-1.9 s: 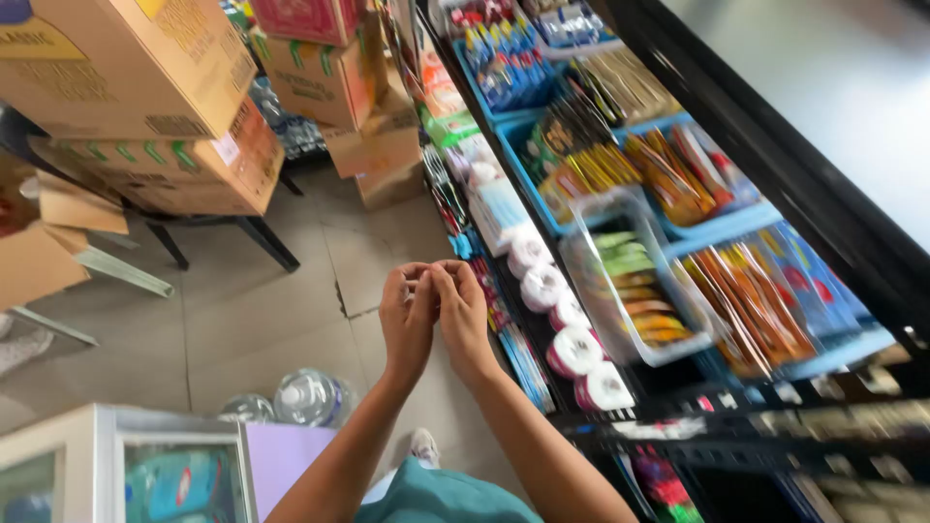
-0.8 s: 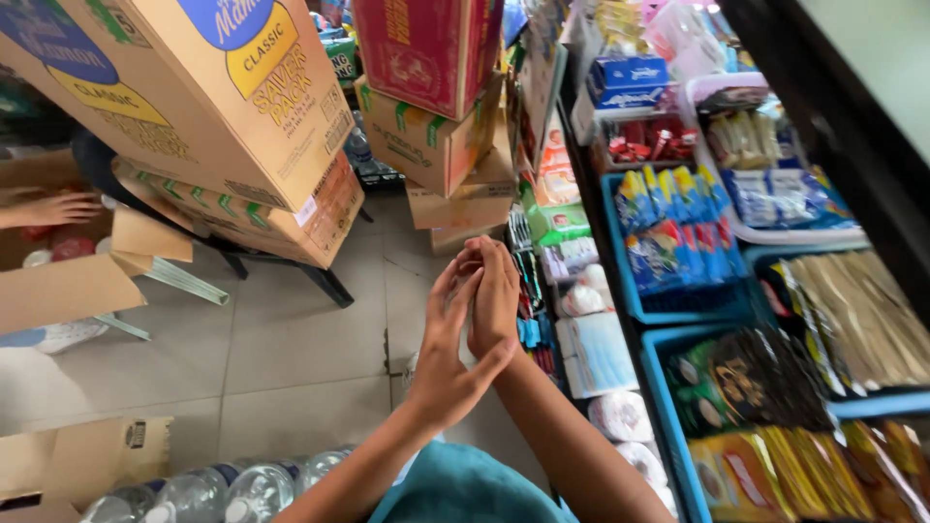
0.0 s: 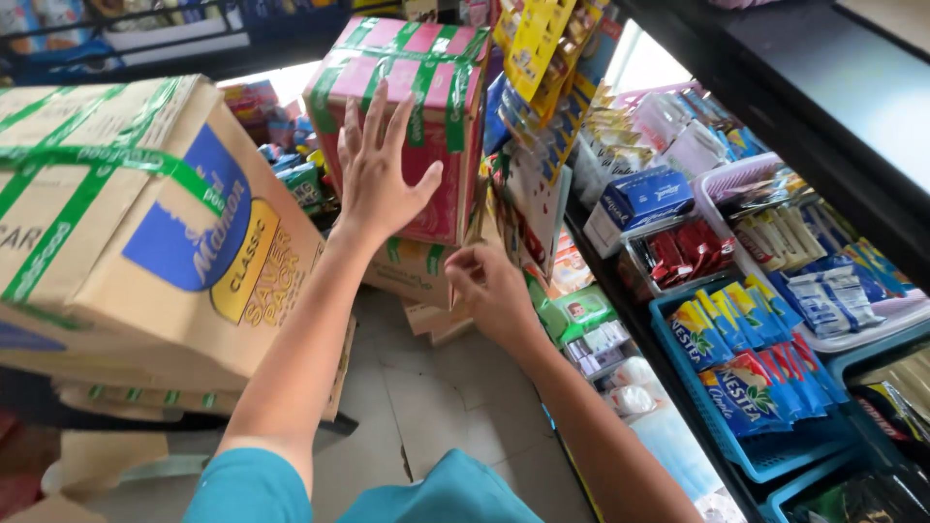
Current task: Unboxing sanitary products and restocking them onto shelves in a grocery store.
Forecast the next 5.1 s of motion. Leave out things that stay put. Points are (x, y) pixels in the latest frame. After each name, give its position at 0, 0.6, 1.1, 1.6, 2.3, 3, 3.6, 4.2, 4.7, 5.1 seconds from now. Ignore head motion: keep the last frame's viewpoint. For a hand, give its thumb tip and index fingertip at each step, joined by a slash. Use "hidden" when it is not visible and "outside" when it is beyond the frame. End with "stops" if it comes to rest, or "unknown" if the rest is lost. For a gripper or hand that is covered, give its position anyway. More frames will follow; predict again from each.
left hand: (435, 165)/(409, 95) (477, 95)/(442, 47) (471, 108)/(438, 61) (421, 87)/(426, 63) (241, 167)/(155, 132) (245, 164)/(165, 127) (242, 156)/(162, 122) (241, 157)/(192, 111) (239, 153)/(198, 101) (241, 154)/(213, 106)
right hand: (452, 269)/(454, 263) (469, 288)/(474, 283) (478, 186)/(487, 155) (426, 139)/(460, 84) (415, 163)/(455, 83) (409, 144)/(467, 84) stops

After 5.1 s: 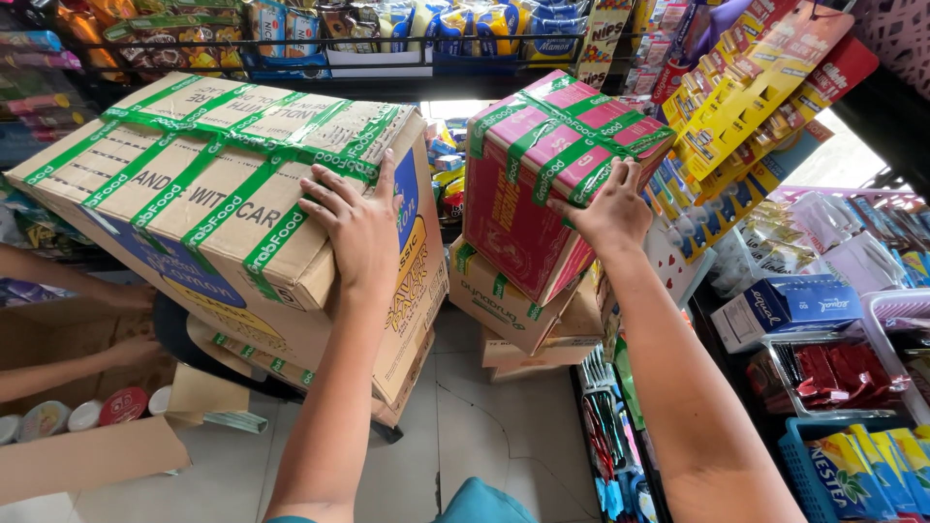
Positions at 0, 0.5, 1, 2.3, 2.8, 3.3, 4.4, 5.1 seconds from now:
large Mamon cardboard box with green tape: (254, 218) (254, 218) (254, 218) (192, 212) (182, 191) (196, 230) (220, 251) (251, 240)
right hand: (551, 208)/(624, 160) (548, 208)/(621, 160) (547, 201)/(623, 153) (347, 134)/(354, 126) (380, 143)/(378, 136) (348, 151)/(361, 145) (320, 228)/(375, 195) (423, 202)/(408, 207)

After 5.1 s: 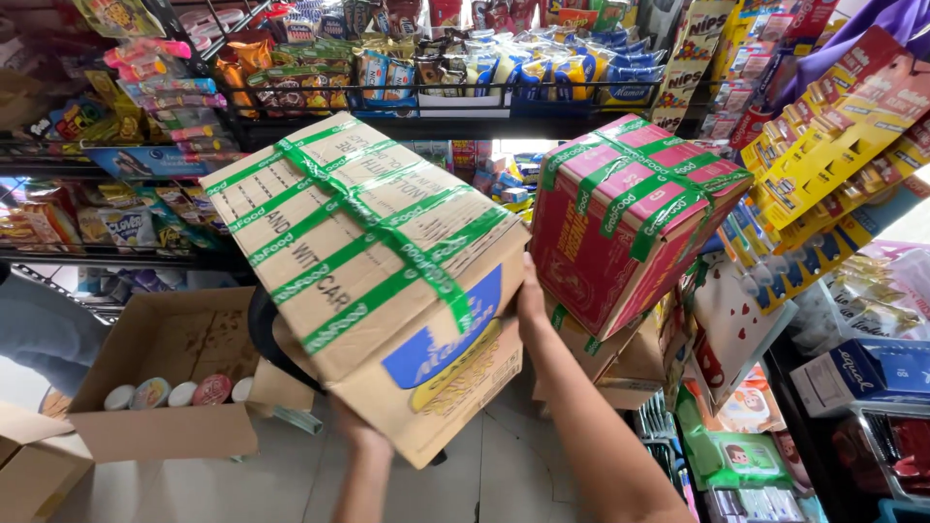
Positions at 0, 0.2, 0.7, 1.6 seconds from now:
large Mamon cardboard box with green tape: (378, 276) (378, 268) (365, 275) (356, 283)
left hand: (330, 383)/(354, 355) (397, 404)/(376, 384) (378, 417)/(380, 410) (231, 201)/(194, 202)
right hand: (528, 255)/(509, 258) (543, 249)/(520, 264) (537, 380)/(544, 397) (570, 468)/(561, 475)

